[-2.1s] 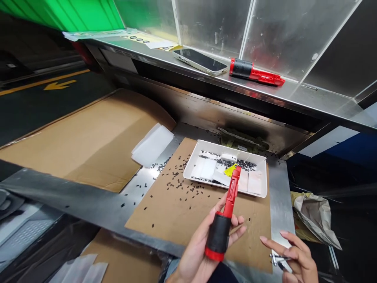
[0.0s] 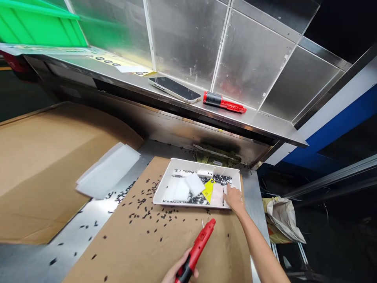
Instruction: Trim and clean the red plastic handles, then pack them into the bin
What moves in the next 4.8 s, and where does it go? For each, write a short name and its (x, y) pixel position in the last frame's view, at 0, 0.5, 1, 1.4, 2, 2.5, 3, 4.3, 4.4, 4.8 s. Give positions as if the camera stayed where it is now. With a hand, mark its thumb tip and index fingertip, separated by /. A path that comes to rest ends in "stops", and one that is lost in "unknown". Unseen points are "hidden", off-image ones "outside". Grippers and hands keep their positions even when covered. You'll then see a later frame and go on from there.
red handle with black grip: hidden (216, 246) (218, 244) (216, 247) (217, 247) (217, 243) (215, 244) (211, 241) (213, 236) (211, 242)
pale pink wiping pad: (229, 196) (235, 233) (245, 231) (229, 229) (221, 241) (238, 237) (225, 237) (217, 239) (231, 221) (216, 240)
right hand: (223, 191)/(227, 186) (242, 239)/(243, 223) (241, 238)/(244, 227) (228, 237)/(225, 235) (225, 245)/(221, 240) (241, 236)/(239, 220) (221, 253)/(219, 233) (221, 242)/(213, 231) (223, 240)/(216, 228) (217, 248)/(208, 238)

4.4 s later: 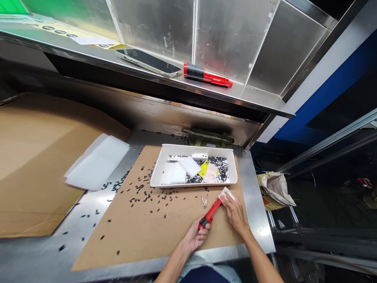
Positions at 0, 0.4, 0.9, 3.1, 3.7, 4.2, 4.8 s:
red handle with black grip: (212, 211) (211, 216) (213, 214) (218, 221) (218, 221) (217, 219) (221, 229)
pale pink wiping pad: (226, 195) (214, 213) (226, 196) hidden (227, 204) (229, 203) (227, 216)
left hand: (205, 215)/(207, 222) (205, 215)/(207, 223) (206, 215)/(211, 223) (221, 243)/(213, 217) (220, 238)/(214, 214) (219, 236)/(216, 210) (212, 260)/(212, 251)
right hand: (221, 212)/(213, 203) (215, 219)/(206, 212) (222, 214)/(215, 203) unknown

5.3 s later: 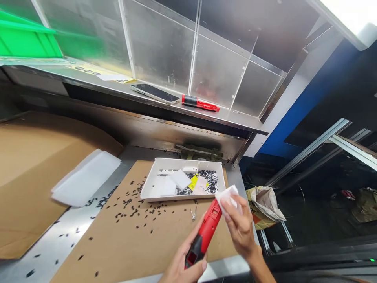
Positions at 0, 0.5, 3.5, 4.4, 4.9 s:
red handle with black grip: (206, 233) (204, 237) hidden hidden outside
pale pink wiping pad: (228, 199) (226, 206) hidden (261, 201) (261, 201)
right hand: (230, 212)/(224, 199) (230, 216)/(223, 205) outside outside outside

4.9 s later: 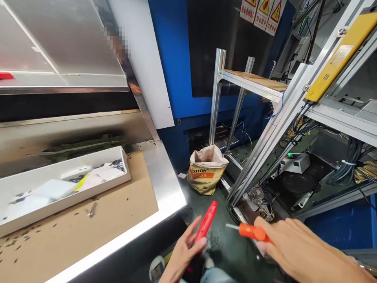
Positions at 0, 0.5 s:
red handle with black grip: (205, 225) (201, 235)
orange air blow gun: (254, 233) (256, 253)
left hand: (204, 236)/(200, 219) (195, 242)/(194, 217)
right hand: (260, 260)/(259, 259) (265, 250)/(264, 253)

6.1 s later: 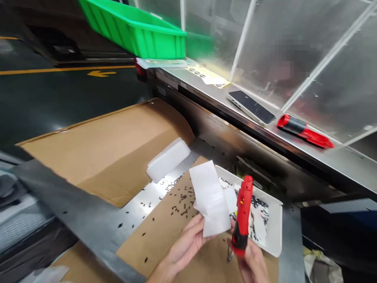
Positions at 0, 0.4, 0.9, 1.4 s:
red handle with black grip: (243, 215) (247, 234) (257, 266) outside
white foam sleeve: (210, 198) (237, 272) (244, 241) (259, 255)
left hand: (213, 219)/(215, 212) (240, 273)/(241, 257) (248, 241)/(243, 235) (261, 272)/(256, 258)
right hand: (247, 246)/(233, 231) (260, 272)/(245, 247) unknown

